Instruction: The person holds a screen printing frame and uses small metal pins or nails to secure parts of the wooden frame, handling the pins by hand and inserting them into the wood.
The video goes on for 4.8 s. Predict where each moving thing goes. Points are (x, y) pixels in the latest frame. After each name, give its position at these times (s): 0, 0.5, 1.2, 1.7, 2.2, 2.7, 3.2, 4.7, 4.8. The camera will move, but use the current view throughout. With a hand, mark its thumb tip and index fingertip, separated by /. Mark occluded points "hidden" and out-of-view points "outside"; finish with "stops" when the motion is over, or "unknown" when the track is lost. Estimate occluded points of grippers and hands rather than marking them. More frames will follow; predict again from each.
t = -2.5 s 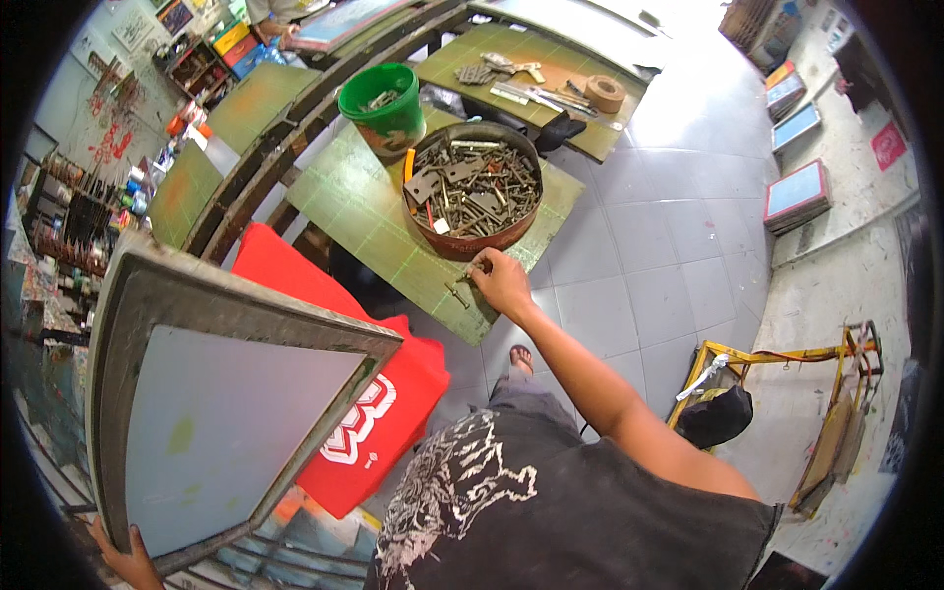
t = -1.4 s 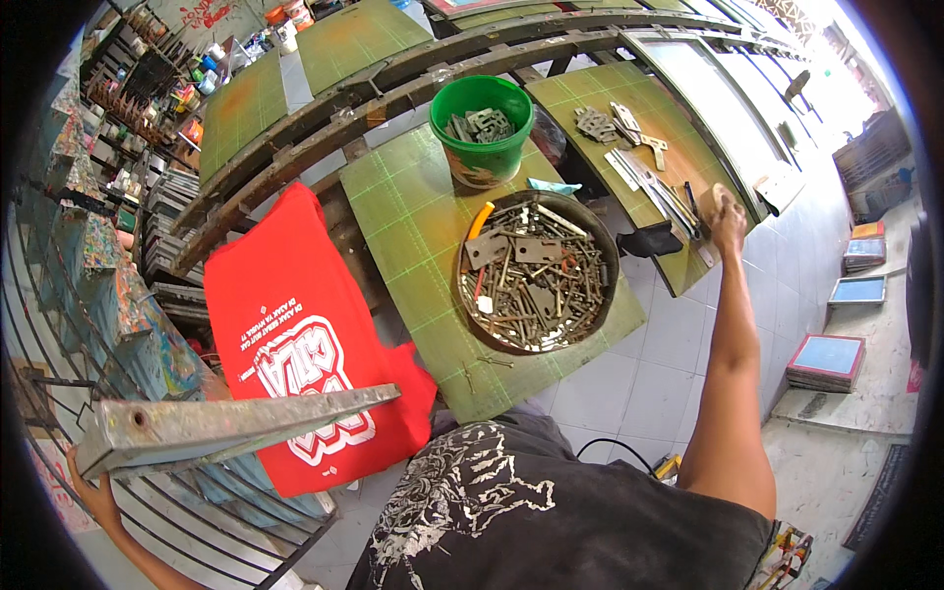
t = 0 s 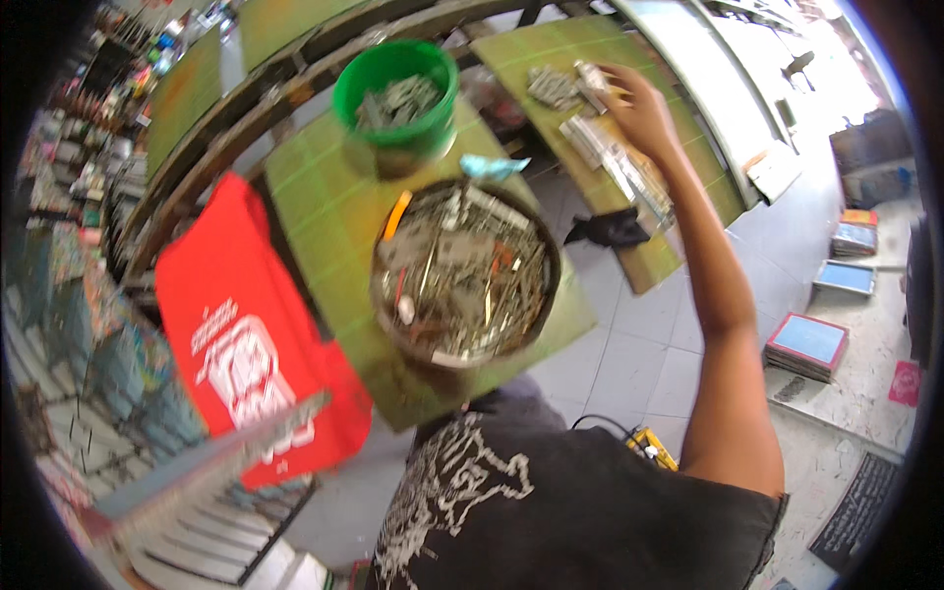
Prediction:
wooden screen printing frame: (199, 469) (152, 387) (156, 406) (175, 341) (242, 312) (256, 316) (255, 322) (232, 336) (232, 336)
long metal bolt: (394, 398) (394, 398) (382, 390) (358, 405) (351, 414) (362, 432) (395, 404) hidden hidden
left hand: (99, 512)/(80, 495) (75, 466)/(52, 451) (73, 454)/(49, 439) (77, 269)/(62, 237) (176, 200)/(176, 167) (214, 209)/(221, 191) (222, 220)/(215, 192) (552, 376)/(549, 376) (583, 394)/(580, 395)
right hand: (596, 92)/(600, 68) (541, 393)/(542, 370) (399, 377)/(406, 370) (389, 389)/(394, 382) (385, 398)/(389, 389) (392, 418)/(396, 409) (416, 391)/(421, 382) (807, 149)/(814, 147) (792, 130)/(801, 127)

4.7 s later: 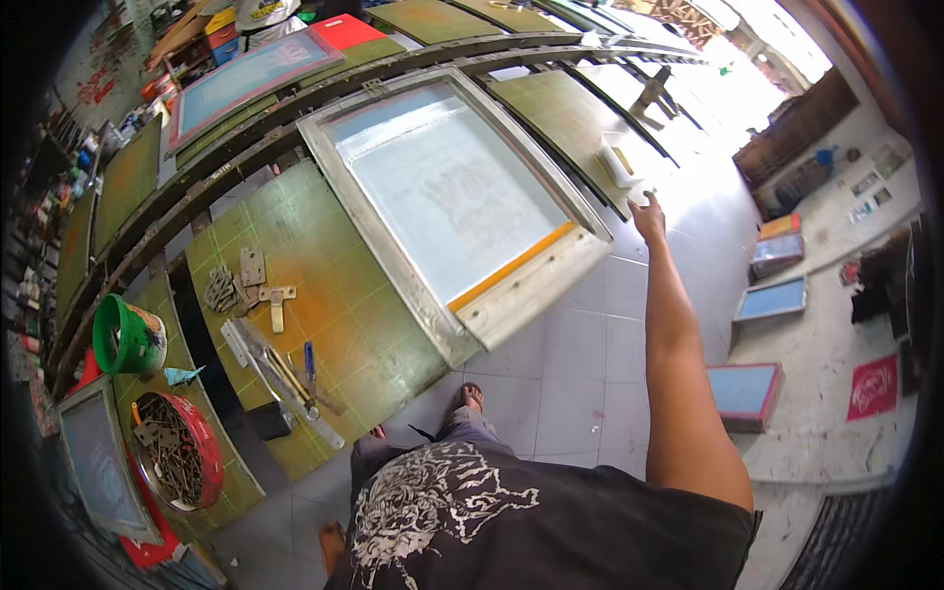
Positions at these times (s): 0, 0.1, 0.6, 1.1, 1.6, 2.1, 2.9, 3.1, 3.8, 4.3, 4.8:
clear plastic container: (621, 167) (612, 157) (612, 147) (498, 92) (250, 140) (217, 145) (212, 144) (212, 145) (147, 205) stops
left hand: (338, 520)/(338, 518) (372, 536)/(372, 535) (405, 544)/(406, 544) (376, 547)/(378, 546) (407, 575)/(404, 574) (380, 557)/(383, 556) (376, 556)/(381, 554) (379, 555)/(384, 555) (410, 578)/(416, 573) outside outside
right hand: (629, 201)/(645, 192) (612, 182)/(629, 171) (622, 166)/(627, 167) (521, 112)/(528, 118) (248, 154)/(259, 150) (202, 171)/(209, 167) (195, 174)/(203, 171) (192, 179)/(202, 174) (129, 275)/(123, 267) (193, 540)/(186, 530) (196, 523)/(194, 518)

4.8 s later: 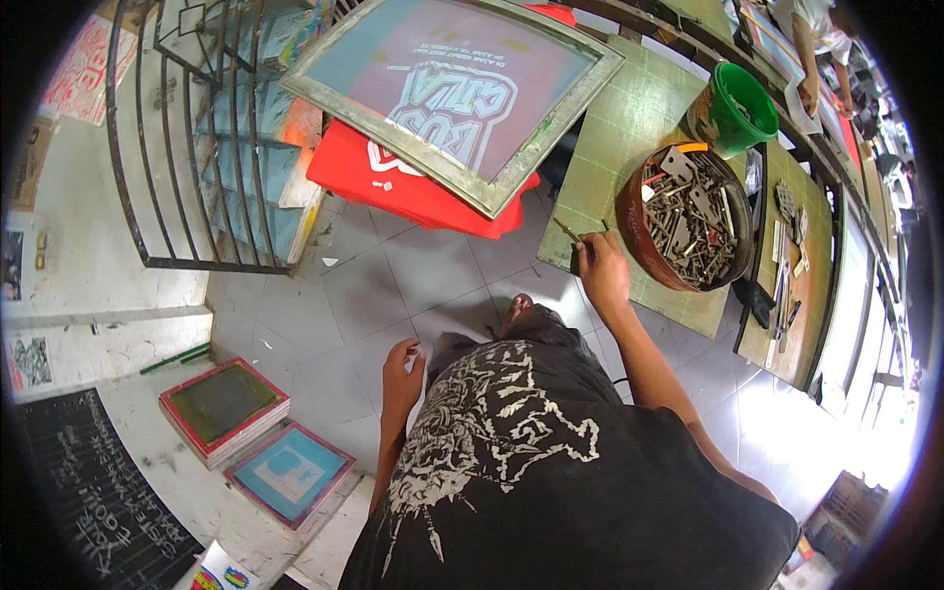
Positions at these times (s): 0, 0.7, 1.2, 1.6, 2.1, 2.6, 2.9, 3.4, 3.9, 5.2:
long metal bolt: (568, 232) (522, 227) stops
left hand: (422, 355)/(416, 341) (465, 212)/(482, 187) (483, 222)/(504, 198) (486, 224)/(509, 205) stops
right hand: (583, 249)/(586, 243) (534, 246)/(540, 243) (531, 240)/(536, 235) (534, 237)/(538, 229) (529, 240)/(536, 235) stops

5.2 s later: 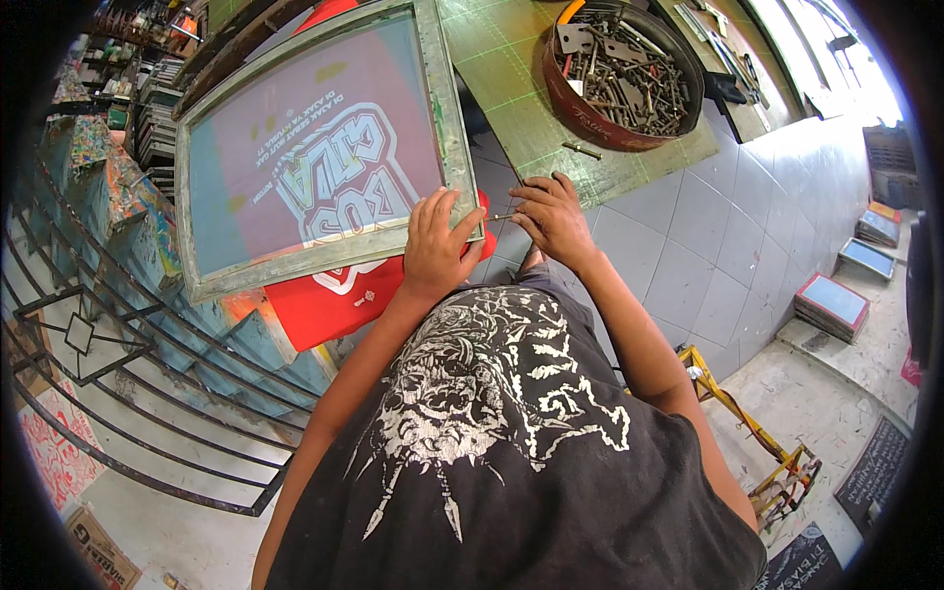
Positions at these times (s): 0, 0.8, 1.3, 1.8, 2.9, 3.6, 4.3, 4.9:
left hand: (478, 243)/(482, 208) (478, 242)/(480, 209) (478, 241)/(480, 209) (479, 241)/(480, 209) (401, 323)/(373, 292) stops

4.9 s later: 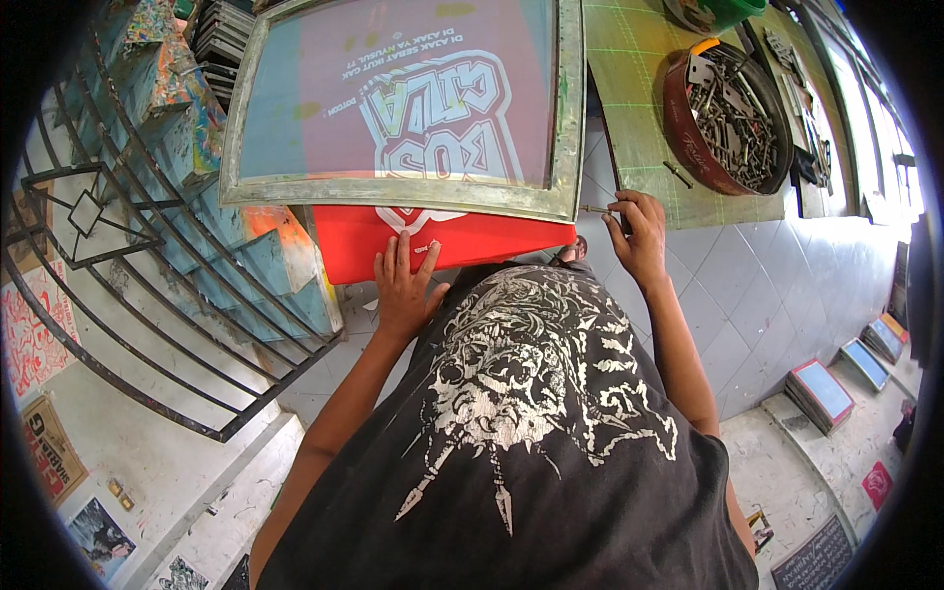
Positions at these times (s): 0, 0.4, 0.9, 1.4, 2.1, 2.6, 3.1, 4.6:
wooden screen printing frame: (406, 94) (406, 94) (412, 99) (417, 91) (417, 90) (402, 88) (412, 83) (340, 55)
long metal bolt: (595, 209) (597, 209) (588, 207) (587, 207) (584, 207) (566, 205) hidden hidden
left hand: (447, 283)/(434, 244) (446, 285)/(432, 242) (523, 235)/(526, 180) (546, 228)/(558, 182) (545, 228)/(550, 181) (229, 148)/(199, 150) (223, 151)/(237, 164) (196, 281)/(205, 243)

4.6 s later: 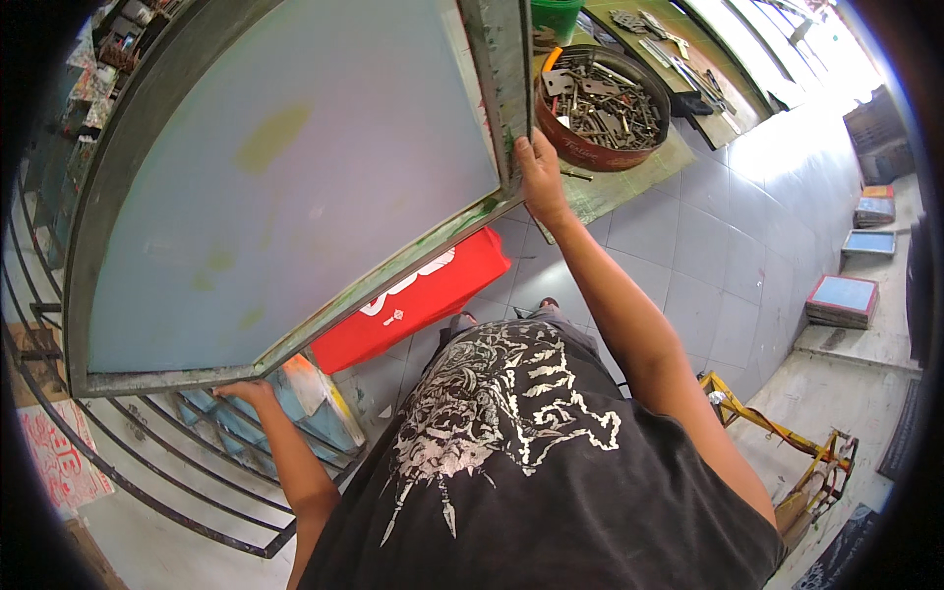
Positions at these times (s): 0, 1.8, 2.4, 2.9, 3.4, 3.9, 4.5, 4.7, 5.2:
wooden screen printing frame: (288, 184) (318, 257) (325, 263) (331, 264) (337, 259) (337, 263) (339, 237) (338, 237) (336, 248)
left hand: (211, 394)/(214, 363) (120, 340)/(80, 314) (124, 341)/(84, 302) (124, 335)/(77, 302) (130, 331)/(82, 301) (134, 340)/(83, 301) (122, 295)/(84, 279) (122, 291)/(86, 275) (123, 308)/(83, 279)
right hand: (515, 137)/(506, 134) (551, 210)/(551, 208) (558, 214)/(558, 213) (554, 204)/(558, 214) (555, 207)/(556, 220) (555, 207)/(555, 216) (555, 205)/(555, 219) (550, 205)/(554, 213) (548, 209)/(554, 219)

